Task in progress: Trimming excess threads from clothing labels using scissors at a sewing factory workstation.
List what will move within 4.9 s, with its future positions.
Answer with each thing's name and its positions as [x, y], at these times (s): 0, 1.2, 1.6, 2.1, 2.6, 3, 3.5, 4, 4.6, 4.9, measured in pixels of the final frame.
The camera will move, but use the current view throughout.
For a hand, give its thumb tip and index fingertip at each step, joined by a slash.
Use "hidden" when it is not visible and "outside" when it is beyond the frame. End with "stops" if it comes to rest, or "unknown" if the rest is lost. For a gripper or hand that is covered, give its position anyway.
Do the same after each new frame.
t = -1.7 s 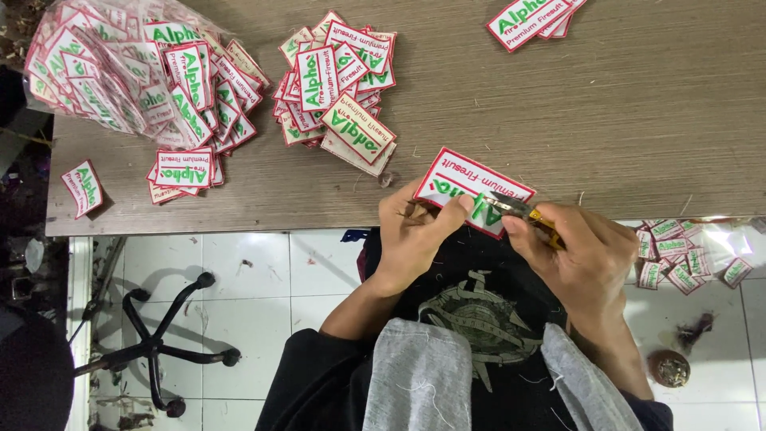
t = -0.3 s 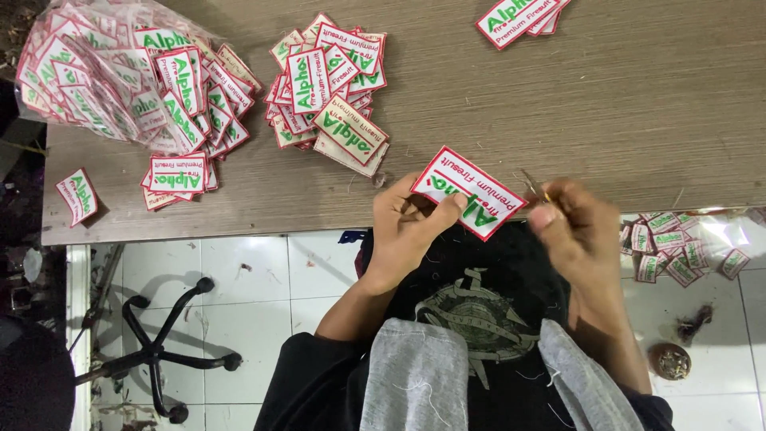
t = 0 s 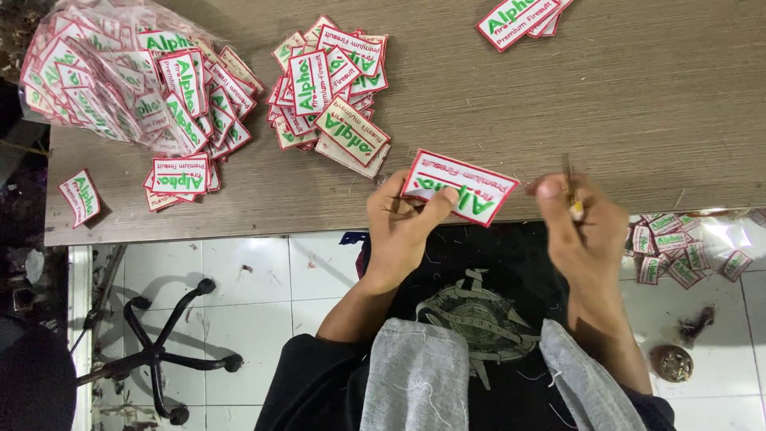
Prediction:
red-bordered Alpha label: [461, 188] [445, 185] [448, 183] [452, 186] [443, 182] [446, 188] [482, 208] [487, 185] [477, 183] [477, 185]
yellow-handled thread snips: [572, 195] [528, 202] [523, 211] [520, 211] [519, 211] [528, 206] [555, 206] [560, 202] [551, 202] [552, 202]
left hand: [452, 190]/[439, 182] [471, 198]/[472, 200] [468, 201]/[466, 206] [471, 202]/[468, 206] [466, 195]/[458, 192] [474, 205]/[458, 184] [506, 244]/[497, 240] [451, 171]/[458, 175] [503, 231]/[498, 219] [492, 240]/[492, 225]
right hand: [546, 190]/[532, 201] [512, 215]/[542, 204] [504, 224]/[534, 211] [502, 227]/[533, 215] [505, 220]/[529, 221] [515, 208]/[536, 213] [534, 196]/[532, 210] [532, 190]/[527, 198] [522, 186]/[517, 197] [526, 188]/[520, 199]

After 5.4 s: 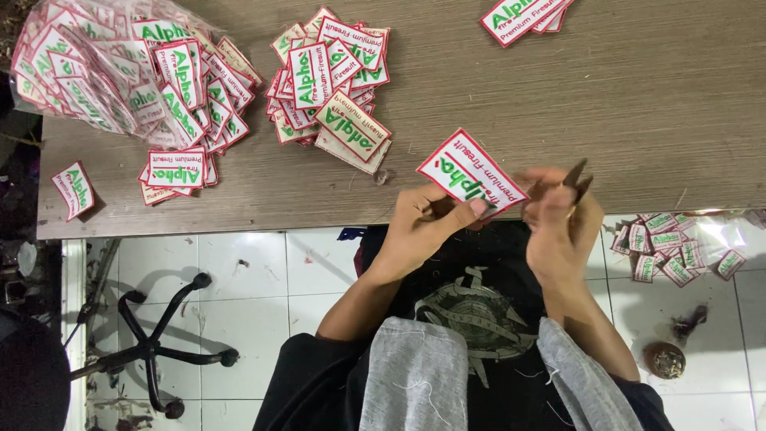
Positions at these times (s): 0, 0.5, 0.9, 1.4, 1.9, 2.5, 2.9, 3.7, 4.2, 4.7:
red-bordered Alpha label: [472, 177] [477, 187] [477, 187] [478, 193] [478, 196] [486, 196] [490, 182] [480, 183] stops
yellow-handled thread snips: [572, 192] [541, 192] [533, 197] [530, 198] [530, 208] [552, 208] [533, 198] [525, 209] [517, 219] [536, 209]
left hand: [484, 203]/[485, 200] [465, 209]/[474, 209] [469, 202]/[452, 224] [480, 208]/[462, 230] [479, 212]/[461, 233] [484, 210]/[482, 221] [466, 201]/[473, 193] [466, 207]/[471, 195] [464, 213]/[446, 153] [465, 209]/[450, 158]
right hand: [565, 198]/[524, 175] [520, 193]/[549, 176] [518, 191]/[537, 186] [509, 205]/[538, 185] [513, 210]/[535, 200] [499, 217]/[526, 192] [517, 210]/[542, 190] [504, 219]/[533, 199] [501, 224]/[524, 215] [528, 229]/[544, 203]

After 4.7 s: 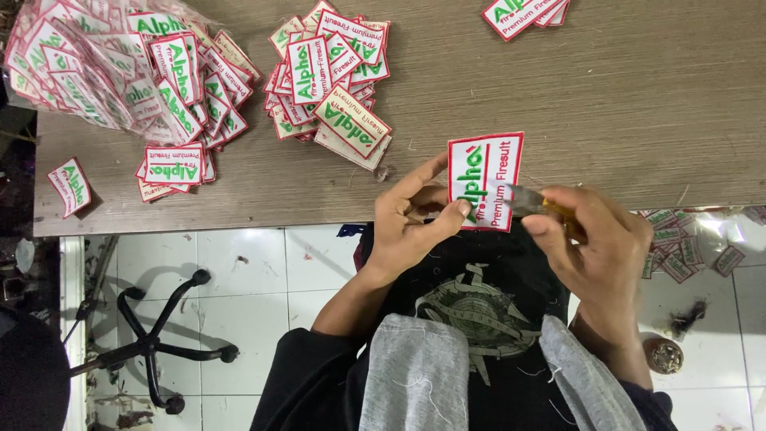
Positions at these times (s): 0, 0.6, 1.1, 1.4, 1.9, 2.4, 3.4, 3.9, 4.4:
red-bordered Alpha label: [483, 182] [501, 208] [502, 189] [503, 188] [499, 196] [493, 198] outside stops
yellow-handled thread snips: [539, 205] [571, 216] [522, 220] [524, 205] [522, 205] [542, 208] [561, 105] [426, 216] [572, 183]
red-bordered Alpha label with beige backing: [352, 121] [352, 121] [352, 121] [352, 121] [352, 121] [352, 121] [352, 121] [339, 122] [430, 145]
left hand: [467, 205]/[452, 153] [487, 222]/[486, 172] [472, 182]/[480, 174] [475, 184]/[481, 175] [474, 192]/[480, 183] [473, 187]/[472, 176] [401, 155]/[390, 142] [328, 116]/[315, 112] [405, 169]/[401, 156]
right hand: [530, 225]/[547, 199] [528, 195]/[526, 214] [501, 230]/[531, 216] [504, 206]/[531, 198] [506, 215]/[524, 211] [511, 210]/[536, 212] [538, 95]/[532, 134] [429, 211]/[416, 193] [552, 168]/[546, 145]

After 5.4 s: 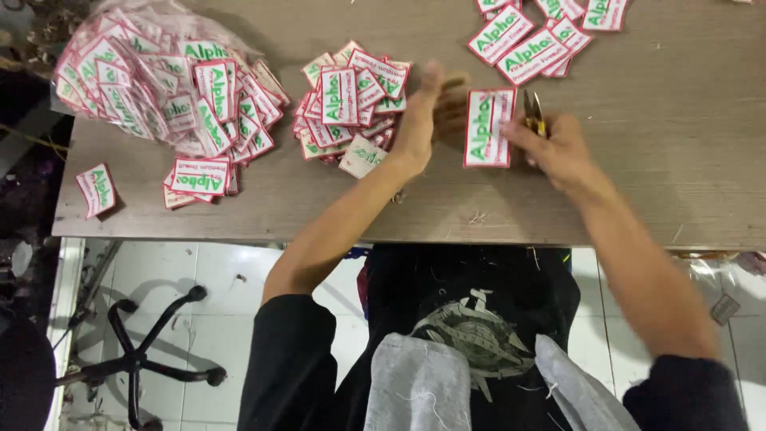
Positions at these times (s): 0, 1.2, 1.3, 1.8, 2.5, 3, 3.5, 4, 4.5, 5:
red-bordered Alpha label with beige backing: [490, 127] [492, 148] [493, 147] [489, 149] [490, 149] [491, 149] [490, 144] [482, 131] [479, 121] [484, 127]
left hand: [430, 66]/[466, 79] [490, 125]/[492, 134] [494, 124]/[494, 132] [496, 127]/[489, 123] [497, 127]/[490, 123] [497, 128]/[492, 126] [491, 127]/[491, 124] [480, 117]/[478, 107] [470, 116]/[470, 94] [474, 120]/[481, 109]
right hand: [503, 125]/[512, 136] [519, 110]/[512, 123] [517, 115]/[512, 126] [514, 114]/[514, 127] [512, 114]/[511, 129] [514, 113]/[513, 127] [502, 125]/[506, 109] [518, 112]/[517, 115] [505, 110]/[520, 89] [501, 113]/[521, 104]

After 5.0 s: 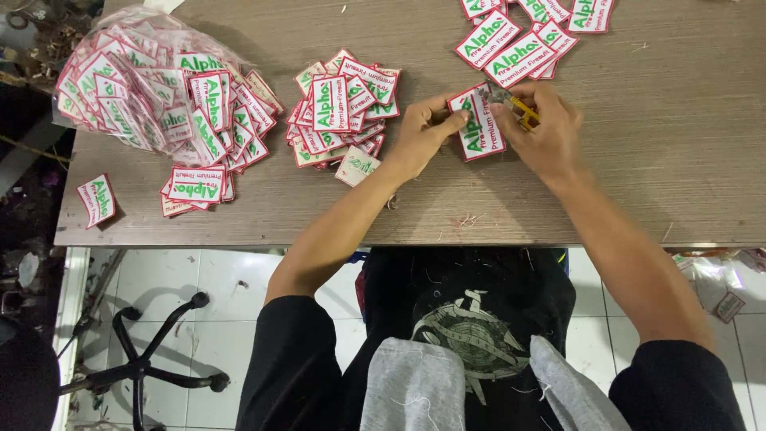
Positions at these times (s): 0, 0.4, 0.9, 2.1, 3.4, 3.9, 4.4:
left hand: [467, 114]/[475, 103] [472, 117]/[476, 94] [472, 120]/[480, 107] [471, 105]/[472, 110] [449, 97]/[458, 75] [460, 112]/[458, 81] [460, 112]/[453, 74]
right hand: [494, 107]/[515, 98] [493, 108]/[515, 93] [497, 107]/[512, 103] [500, 103]/[506, 117] [497, 108]/[511, 122] [491, 111]/[515, 102] [493, 109]/[518, 111]

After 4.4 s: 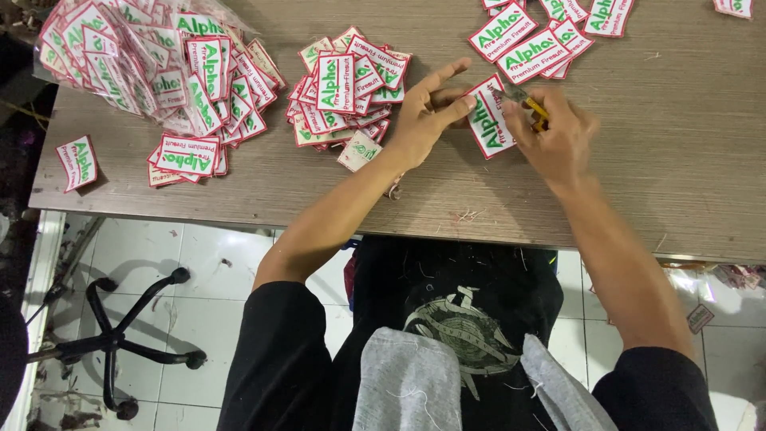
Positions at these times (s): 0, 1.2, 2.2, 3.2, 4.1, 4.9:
yellow-handled thread snips: [525, 101] [534, 107] [521, 108] [535, 103] [547, 105] [509, 105]
red-bordered Alpha label with beige backing: [493, 117] [478, 125] [485, 139] [476, 111] [477, 115] [477, 123]
left hand: [472, 102]/[468, 61] [472, 105]/[462, 52] [486, 118]/[477, 64] [475, 106]/[476, 98] [474, 104]/[477, 97] [464, 91]/[466, 93]
right hand: [506, 102]/[530, 107] [515, 105]/[531, 124] [501, 108]/[507, 112] [522, 101]/[528, 111] [529, 91]/[529, 106] [513, 103]/[518, 135]

